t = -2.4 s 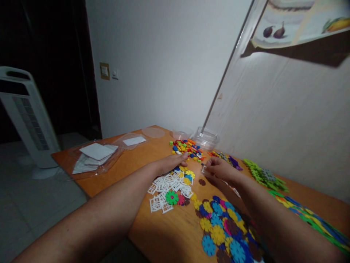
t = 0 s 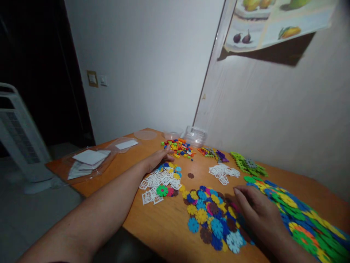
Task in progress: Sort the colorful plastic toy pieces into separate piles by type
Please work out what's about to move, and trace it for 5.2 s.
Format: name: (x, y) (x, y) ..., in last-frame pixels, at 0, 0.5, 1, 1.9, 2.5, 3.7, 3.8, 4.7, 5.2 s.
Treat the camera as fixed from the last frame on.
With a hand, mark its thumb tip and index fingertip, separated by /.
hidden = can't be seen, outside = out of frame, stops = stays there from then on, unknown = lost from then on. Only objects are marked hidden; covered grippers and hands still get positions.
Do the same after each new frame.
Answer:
pile of white frames and colored discs: (161, 183) (161, 183) (171, 185) (193, 182) (215, 192) stops
left hand: (170, 147)/(175, 154) (159, 139)/(164, 146) (173, 187)/(168, 164) (185, 179)/(179, 164) (191, 178)/(190, 177) (190, 182)/(190, 178) (184, 184)/(186, 181) (187, 187)/(184, 181) (191, 177)/(189, 173)
right hand: (236, 193)/(234, 193) (234, 194)/(233, 198) (233, 192)/(232, 197) (232, 191)/(231, 200) (231, 188)/(232, 198) (233, 187)/(232, 195) (233, 186)/(231, 193) (232, 187)/(228, 191) (233, 187)/(228, 191)

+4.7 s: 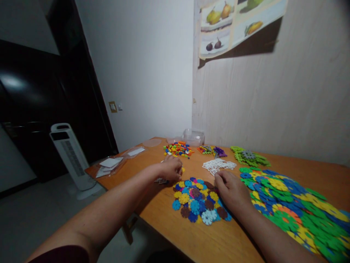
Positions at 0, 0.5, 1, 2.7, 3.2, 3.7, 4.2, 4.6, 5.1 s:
white square frame piece: hidden hidden hidden hidden (179, 167) (203, 171) stops
white square frame piece: hidden hidden hidden hidden hidden hidden (180, 166) (189, 159) (199, 169)
left hand: (181, 180)/(178, 176) (184, 172)/(184, 169) (189, 167)/(186, 169) (177, 172)/(178, 169) (178, 170)/(177, 168) (188, 160)/(187, 159) (177, 170)/(177, 170) (187, 155)/(187, 157) (169, 168)/(172, 166)
right hand: (218, 176)/(217, 181) (218, 176)/(217, 181) (219, 176)/(217, 179) (212, 178)/(212, 188) (212, 179)/(210, 185) (212, 181)/(209, 185) (212, 182)/(209, 182) stops

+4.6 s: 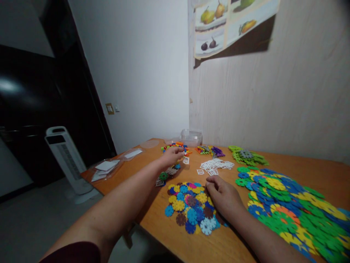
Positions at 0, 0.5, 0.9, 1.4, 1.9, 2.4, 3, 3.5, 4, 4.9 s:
white square frame piece: (186, 160) (196, 170) (196, 170) (196, 170) (196, 170) (196, 170) hidden hidden hidden hidden
white square frame piece: hidden hidden (167, 161) (198, 162) (198, 162) (198, 162) (198, 162) (198, 162) hidden hidden
white square frame piece: hidden hidden hidden hidden (161, 165) (166, 156) (193, 176) (193, 176) (193, 176) hidden
left hand: (184, 156)/(185, 158) (167, 170)/(169, 167) (166, 164)/(168, 166) (174, 153)/(176, 151) (159, 170)/(161, 168) (165, 162)/(166, 161) (168, 169)/(169, 167) (166, 166)/(167, 167) (187, 173)/(187, 173) (168, 163)/(171, 163)

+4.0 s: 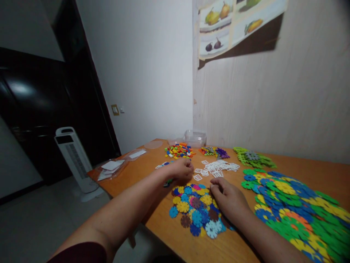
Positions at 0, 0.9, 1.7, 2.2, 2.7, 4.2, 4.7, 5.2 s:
large green flower disc: (168, 178) (168, 178) (168, 178) (168, 178) (171, 174) (293, 162) hidden hidden
left hand: (191, 174)/(191, 174) (172, 163)/(175, 164) (177, 164)/(180, 163) (173, 179)/(173, 176) (171, 177)/(171, 177) (250, 162)/(248, 163) (181, 161)/(179, 162) (161, 176)/(165, 175)
right hand: (214, 186)/(211, 184) (214, 186)/(211, 184) (214, 186)/(211, 184) (214, 186)/(211, 184) (214, 185)/(211, 184) (296, 164)/(291, 161) (288, 166)/(284, 169) (226, 182)/(229, 192)

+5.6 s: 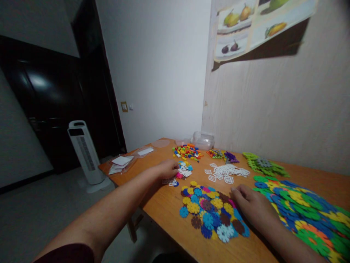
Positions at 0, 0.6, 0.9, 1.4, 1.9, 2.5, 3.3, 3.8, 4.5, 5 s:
left hand: (177, 173)/(176, 174) (197, 156)/(197, 159) (185, 167)/(185, 168) (184, 163)/(184, 165) (191, 173)/(189, 170) (186, 170)/(186, 169) (188, 167)/(187, 167) (203, 158)/(202, 159) (198, 173)/(197, 172) (192, 177)/(191, 175)

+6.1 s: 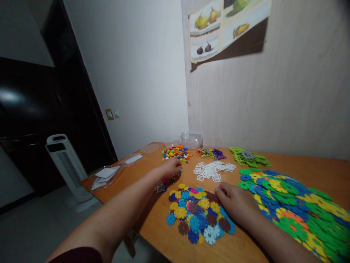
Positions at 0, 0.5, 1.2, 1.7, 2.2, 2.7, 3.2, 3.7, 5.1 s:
small white flower disc: hidden hidden hidden (178, 170) (180, 170) (191, 186) stops
left hand: (180, 171)/(179, 172) (181, 169)/(180, 173) (172, 164)/(173, 165) (172, 169)/(173, 169) (180, 169)/(181, 166) (177, 176)/(176, 178) (179, 177)/(178, 177) (180, 175)/(181, 172) (170, 182)/(168, 179)

